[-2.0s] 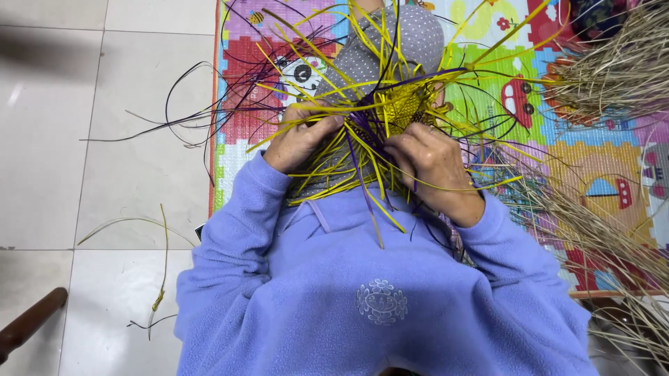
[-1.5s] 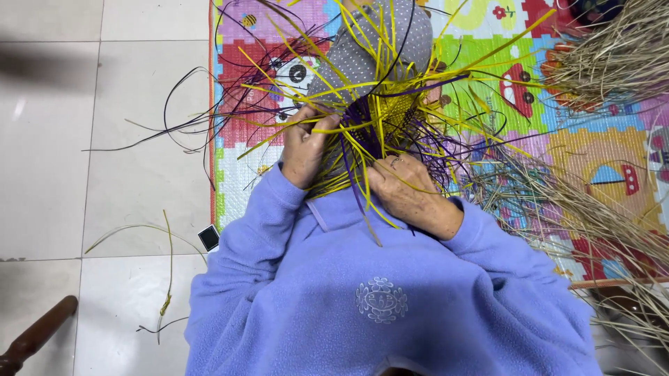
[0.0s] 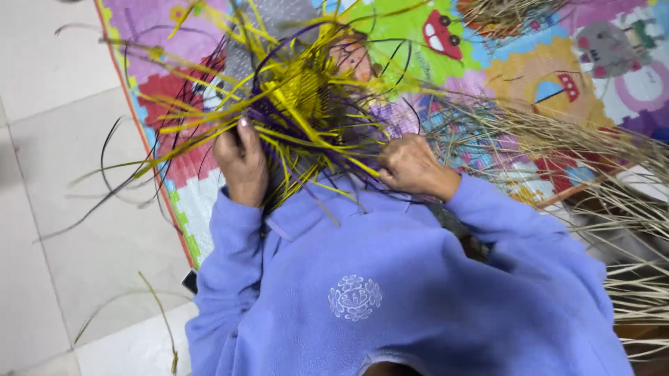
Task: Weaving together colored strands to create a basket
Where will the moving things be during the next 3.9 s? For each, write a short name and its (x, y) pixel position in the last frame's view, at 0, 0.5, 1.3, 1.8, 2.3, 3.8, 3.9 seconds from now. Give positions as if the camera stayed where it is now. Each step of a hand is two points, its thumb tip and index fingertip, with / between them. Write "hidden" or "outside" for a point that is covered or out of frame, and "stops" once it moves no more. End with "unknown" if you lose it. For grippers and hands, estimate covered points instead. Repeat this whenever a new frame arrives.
yellow and purple partly woven basket: (293, 99) (298, 104) (305, 127) (299, 116) (293, 113) (285, 113) (284, 111)
left hand: (243, 124)/(246, 124) (249, 127)/(251, 148) (261, 130)/(261, 130) (259, 132)/(263, 132) (114, 198)/(128, 172) (249, 127)/(248, 123) (250, 128)/(247, 125)

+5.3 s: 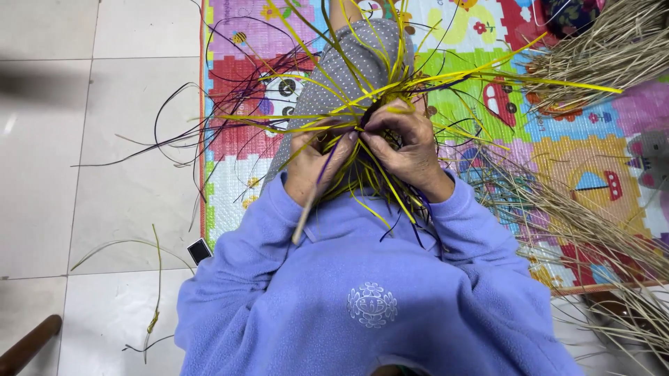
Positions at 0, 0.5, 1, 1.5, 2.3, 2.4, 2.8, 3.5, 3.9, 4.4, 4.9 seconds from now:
yellow and purple partly woven basket: (382, 123) (381, 123) (381, 119) (382, 116) (381, 120) (381, 120) (376, 118) (379, 113) (377, 112) (370, 114) (362, 130)
left hand: (353, 136)/(352, 129) (344, 129)/(346, 130) (339, 127)/(341, 131) (337, 129)/(338, 131) (343, 129)/(339, 126) (341, 130)/(337, 127) (331, 124)/(329, 126) (337, 118)/(338, 128) (335, 121)/(338, 127) (338, 123)/(333, 119) (333, 134)/(334, 135)
right hand: (362, 132)/(370, 127) (365, 141)/(360, 121) (360, 116)/(359, 109) (363, 117)/(355, 114) (361, 127)/(353, 126) (362, 128)/(347, 122) (358, 134)/(350, 123) (348, 131)/(351, 128) (355, 125)/(362, 126) (350, 128)/(355, 124) (341, 138)/(341, 127)

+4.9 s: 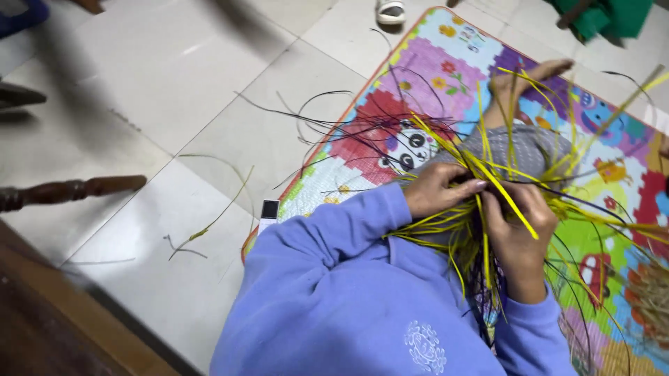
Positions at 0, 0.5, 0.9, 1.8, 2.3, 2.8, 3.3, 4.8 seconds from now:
yellow and purple partly woven basket: (509, 198) (501, 188) (514, 191) (533, 193) (540, 194) (534, 194) (535, 193) (541, 191)
left hand: (477, 186)/(472, 187) (475, 178)/(470, 183) (478, 180)/(479, 178) (482, 185)/(475, 169) (455, 173)/(462, 167) (494, 174)/(477, 182) (482, 178)/(485, 173) (493, 181)/(486, 185)
right hand: (488, 194)/(496, 186) (488, 186)/(492, 179) (496, 187)/(498, 181) (506, 191)/(503, 183) (505, 190)/(506, 180) (501, 190)/(505, 181) (505, 195)/(509, 191) (507, 213)/(498, 204)

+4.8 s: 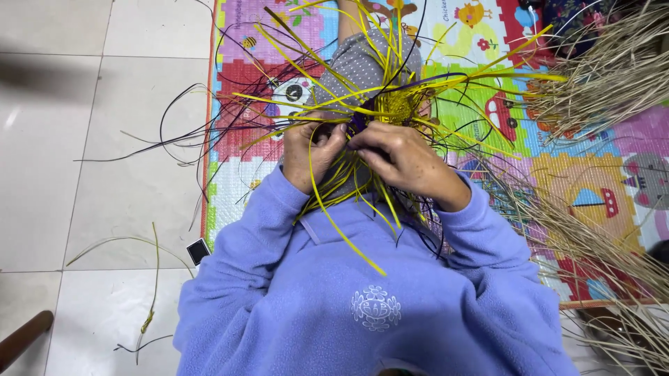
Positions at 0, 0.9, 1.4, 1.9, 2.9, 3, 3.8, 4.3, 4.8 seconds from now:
right hand: (365, 152)/(355, 149) (361, 117)/(347, 110) (354, 134)/(359, 130) (356, 143)/(363, 138) (351, 135)/(354, 129) (353, 132)/(351, 127) (352, 120)/(348, 117) (350, 121)/(342, 117) (363, 125)/(358, 132)

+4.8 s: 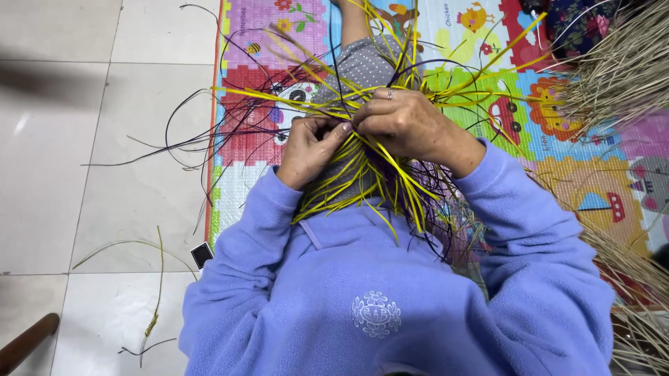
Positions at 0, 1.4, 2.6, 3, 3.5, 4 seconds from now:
left hand: (347, 130)/(348, 132) (352, 141)/(347, 138) (346, 138)/(348, 132) (343, 136)/(345, 131) (335, 139)/(331, 141) (342, 138)/(335, 138)
right hand: (364, 127)/(359, 134) (362, 134)/(361, 130) (351, 132)/(350, 132) (362, 137)/(353, 138) (345, 148)/(350, 131) (356, 163)/(351, 149)

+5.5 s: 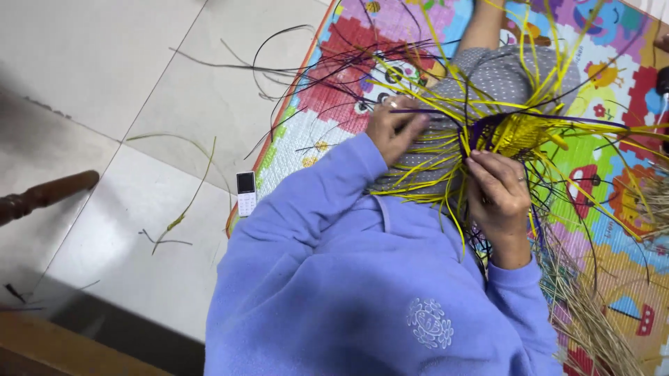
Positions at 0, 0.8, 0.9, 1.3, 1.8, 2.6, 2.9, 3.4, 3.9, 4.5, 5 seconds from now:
yellow and purple partly woven basket: (504, 136) (522, 142) (522, 142) (522, 142) (522, 142) (522, 142) (522, 142) (522, 142) (522, 142) (518, 144) (507, 144)
single purple strand: hidden hidden hidden (343, 118) (339, 106) (471, 214) (471, 224) (469, 204) (416, 138) (460, 127) (438, 135)
left hand: (421, 115)/(418, 123) (300, 123)/(298, 126) (316, 123)/(308, 126) (313, 108)/(314, 109) (313, 103)/(319, 96) (460, 245)/(462, 237) (462, 219)/(466, 212) (464, 201)/(468, 197) (430, 141)/(431, 136) (464, 133)/(466, 130) (393, 140)/(394, 141)
right hand: (470, 169)/(465, 162) (511, 188)/(520, 177) (513, 191)/(520, 179) (556, 206)/(569, 194) (548, 221)/(561, 213) (479, 227)/(478, 222) (488, 236)/(484, 243) (498, 239)/(492, 248) (623, 190)/(642, 181) (518, 141)/(520, 138) (498, 128)/(511, 128)

